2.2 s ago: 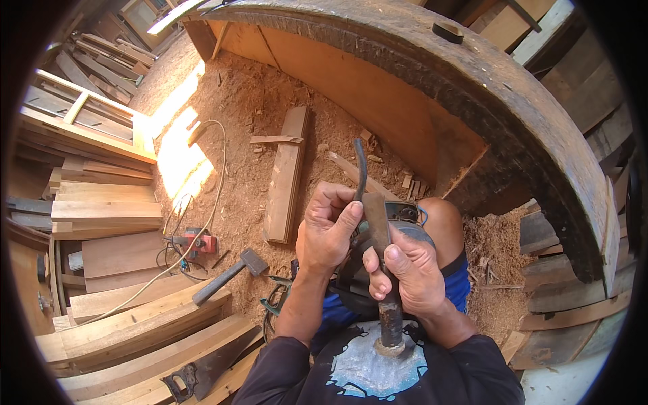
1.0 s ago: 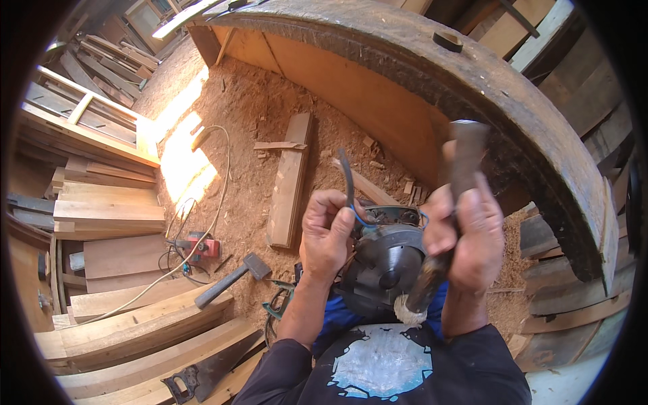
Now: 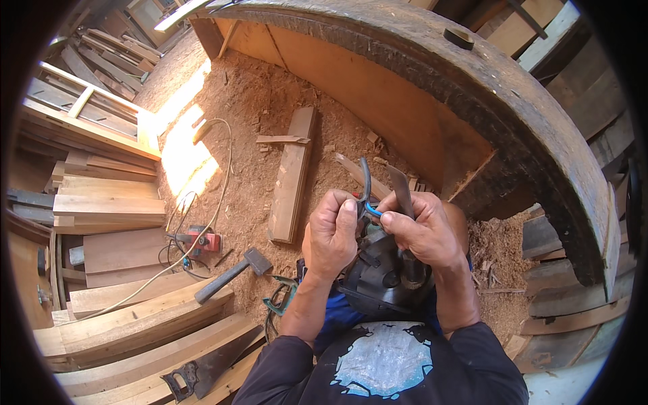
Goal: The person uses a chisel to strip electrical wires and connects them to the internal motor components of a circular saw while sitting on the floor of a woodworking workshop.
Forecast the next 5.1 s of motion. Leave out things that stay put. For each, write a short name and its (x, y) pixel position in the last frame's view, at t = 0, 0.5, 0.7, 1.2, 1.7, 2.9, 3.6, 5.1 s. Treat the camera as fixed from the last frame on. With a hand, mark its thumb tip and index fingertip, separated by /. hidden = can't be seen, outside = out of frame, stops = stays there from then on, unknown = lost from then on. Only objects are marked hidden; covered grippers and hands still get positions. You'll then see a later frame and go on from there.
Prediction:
chisel with dark handle: (408, 228) (412, 237) (414, 246) (417, 266) (400, 267) hidden (375, 263) (404, 226)
black power cable with blue inner wire: (366, 192) (380, 194) (373, 189) (351, 181) (362, 181) (365, 186) (359, 184) (368, 196)
left hand: (350, 200)/(357, 209) (364, 205)/(369, 204) (369, 209)/(373, 207) (344, 192)/(354, 189) (353, 194)/(373, 181) (361, 201)/(363, 194) (349, 198)/(355, 193) (364, 210)/(359, 208)
right hand: (384, 216)/(378, 221) (386, 224)/(382, 229) (394, 227)/(383, 216) (431, 240)/(415, 214) (409, 247)/(390, 217) unknown

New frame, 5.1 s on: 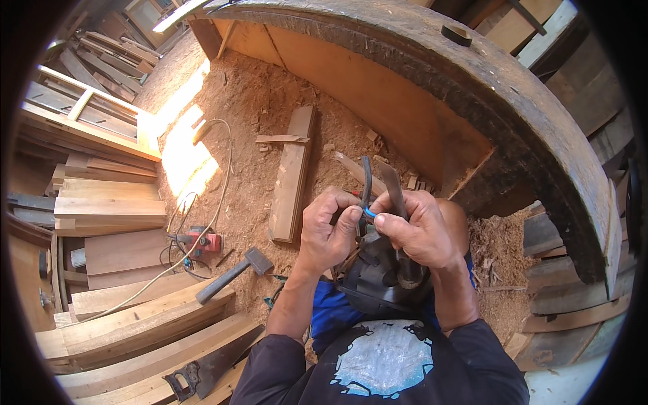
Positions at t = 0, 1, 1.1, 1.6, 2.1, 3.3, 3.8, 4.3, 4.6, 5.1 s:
chisel with dark handle: (403, 225) (410, 251) (409, 253) (395, 276) (389, 261) (378, 263) (374, 262) (378, 263) (453, 219) (394, 228)
black power cable with blue inner wire: (367, 194) (344, 182) (344, 181) (361, 189) (349, 185) (356, 188) (355, 186) (358, 185) (350, 201) (353, 193)
left hand: (362, 209)/(357, 207) (336, 188)/(354, 182) (333, 189)/(353, 183) (358, 197)/(369, 178) (350, 195)/(360, 189) (348, 200)/(362, 193) (347, 200)/(354, 196) (357, 202)/(363, 199) (350, 215)/(358, 210) (349, 203)/(353, 196)
right hand: (378, 219)/(373, 221) (407, 227)/(395, 195) (407, 228)/(393, 197) (400, 252)/(381, 229) (397, 237)/(381, 209) (383, 240)/(374, 225) (385, 238)/(375, 223) (393, 238)/(383, 225) (479, 186)/(466, 162) (364, 217)/(370, 207)

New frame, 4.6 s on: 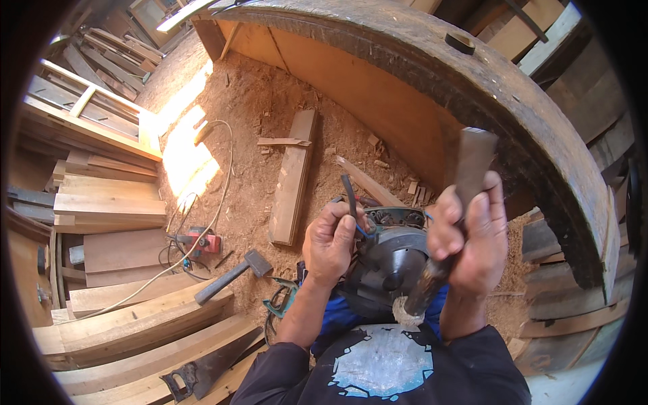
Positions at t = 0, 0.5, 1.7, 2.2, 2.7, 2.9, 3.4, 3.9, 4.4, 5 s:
chisel with dark handle: (454, 225) (396, 233) (418, 273) (408, 261) (386, 260) (384, 259) (382, 261) (381, 260) (381, 259) (396, 220)
black power cable with blue inner wire: (352, 206) (355, 198) (342, 189) (361, 186) (360, 186) (361, 186) (363, 189) (361, 187) (361, 187) (353, 194)
left hand: (352, 219)/(360, 215) (351, 208)/(356, 201) (337, 190)/(352, 190) (361, 200)/(375, 193) (356, 198)/(369, 185) (356, 199)/(369, 186) (362, 203)/(370, 194) (359, 203)/(364, 191) (361, 204)/(364, 192) (353, 208)/(361, 198)
right hand: (479, 193)/(467, 170) (366, 221)/(372, 212) (407, 249)/(397, 235) (409, 248)/(401, 213) (386, 241)/(374, 211) stops

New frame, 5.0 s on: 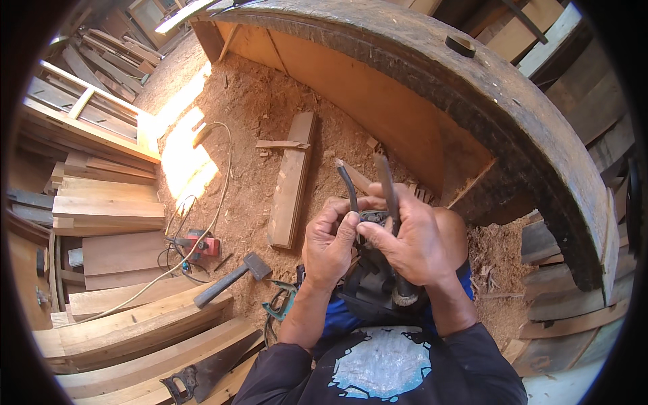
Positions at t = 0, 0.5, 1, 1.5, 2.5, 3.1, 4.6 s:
chisel with dark handle: (395, 225) (394, 227) (402, 227) (402, 227) (403, 257) (389, 273) (411, 252)
black power cable with blue inner wire: (352, 198) (363, 204) (373, 206) (369, 206) (360, 198) (361, 201) (350, 206)
left hand: (353, 213)/(360, 202) (356, 214)/(354, 212) (361, 218)/(361, 217) (359, 213)/(364, 221) (351, 202)/(362, 208) (357, 212)/(364, 208) (348, 216)/(350, 213)
right hand: (367, 225)/(376, 181) (369, 227)/(373, 231) (377, 229)/(378, 233) (377, 232)/(378, 238) (402, 229)/(384, 200) (389, 248)/(374, 219) (394, 226)/(387, 208)

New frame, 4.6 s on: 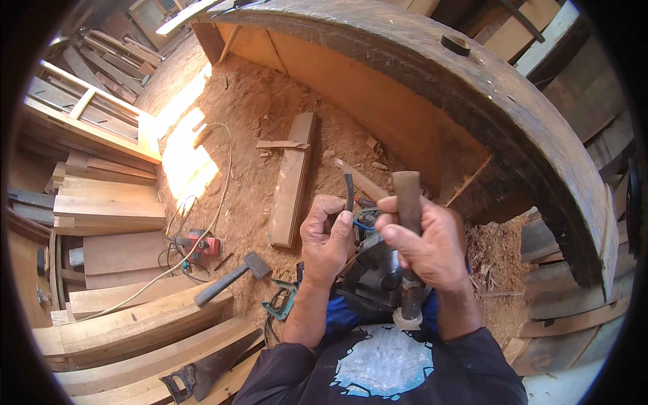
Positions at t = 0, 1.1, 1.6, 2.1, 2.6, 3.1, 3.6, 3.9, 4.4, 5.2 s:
chisel with dark handle: (410, 246) (403, 239) (398, 239) (441, 268) (410, 256) (389, 260) (386, 263) (415, 241) (402, 221) (403, 229)
black power cable with blue inner wire: (349, 201) (373, 206) (369, 202) (357, 186) (357, 179) (360, 187) (361, 190) (390, 216) (359, 192) (369, 199)
left hand: (348, 212)/(349, 208) (355, 208)/(354, 206) (365, 213)/(375, 209) (353, 194)/(370, 189) (355, 194)/(368, 184) (361, 201)/(369, 195) (363, 206)/(368, 197) (369, 220)/(373, 215) (356, 205)/(358, 197) (352, 194)/(352, 192)
right hand: (393, 220)/(386, 203) (379, 229)/(384, 237) (376, 228)/(373, 227) (439, 257)/(430, 247) (418, 237)/(408, 204) (390, 241)/(379, 207) (390, 247)/(374, 214) (436, 222)/(423, 182) (376, 218)/(388, 189) (376, 224)/(378, 228)

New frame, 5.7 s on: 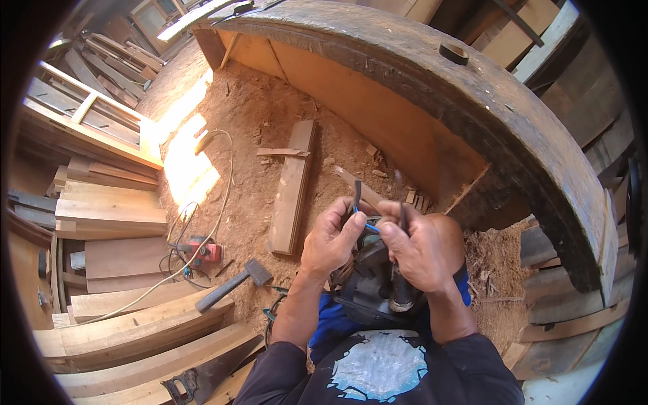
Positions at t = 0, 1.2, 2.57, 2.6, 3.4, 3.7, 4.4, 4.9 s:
chisel with dark handle: (403, 255) (384, 269) (396, 236) (396, 236) (407, 243) (396, 242) (424, 274) (431, 260)
black power cable with blue inner wire: (356, 205) (358, 204) (359, 206) (359, 206) (369, 208) (367, 209) (344, 199) (335, 192)
left hand: (362, 215)/(373, 211) (356, 210)/(363, 206) (356, 214)/(361, 209) (355, 214)/(360, 210) (360, 206)/(359, 202) (360, 214)/(370, 212) (343, 204)/(358, 192) (333, 197)/(339, 183)
right hand: (385, 224)/(380, 217) (383, 248)/(372, 214) (367, 229)/(373, 207) (366, 229)/(371, 210) (383, 231)/(380, 237) (369, 238)/(372, 242) (426, 262)/(422, 226) (439, 236)/(424, 231)

